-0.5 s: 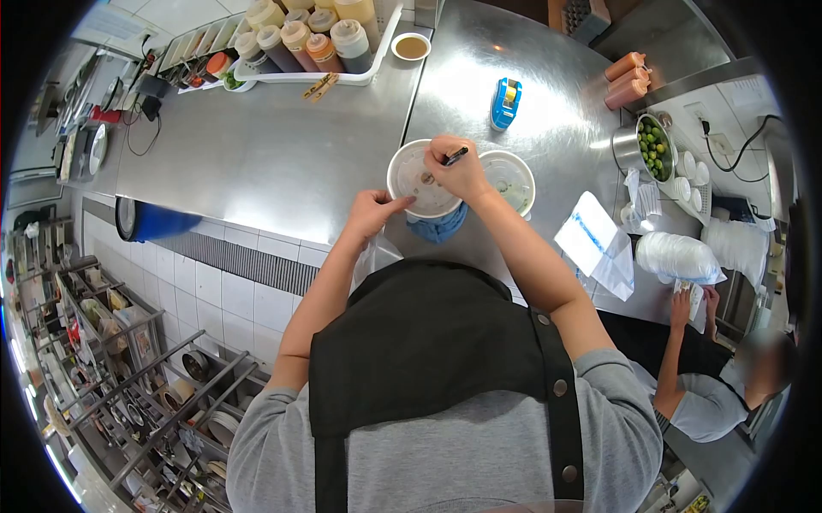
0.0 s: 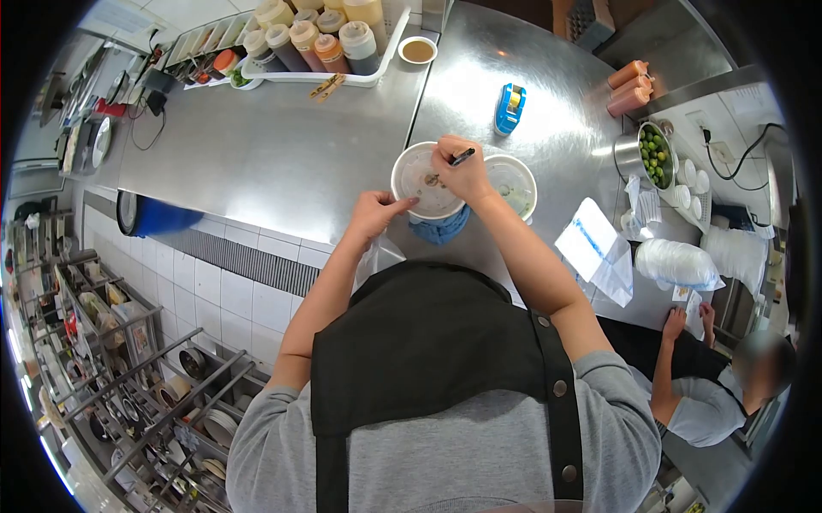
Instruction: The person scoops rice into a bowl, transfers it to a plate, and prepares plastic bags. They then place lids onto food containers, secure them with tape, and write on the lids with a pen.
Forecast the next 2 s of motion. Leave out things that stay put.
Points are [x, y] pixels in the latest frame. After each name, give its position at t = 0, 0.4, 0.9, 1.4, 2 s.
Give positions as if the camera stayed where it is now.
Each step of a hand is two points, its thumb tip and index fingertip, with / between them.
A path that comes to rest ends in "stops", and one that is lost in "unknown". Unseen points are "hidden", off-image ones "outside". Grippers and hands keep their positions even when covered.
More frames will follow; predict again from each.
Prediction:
black marker pen: [460, 158] [467, 154] [467, 155] [430, 170] [432, 243]
left hand: [416, 202]/[403, 212] [415, 201]/[403, 213] [416, 200]/[400, 212] [355, 186]/[376, 214] [395, 228]/[406, 239]
right hand: [437, 152]/[451, 158] [442, 143]/[459, 154] [442, 141]/[460, 153] [405, 147]/[417, 169] [388, 224]/[409, 246]

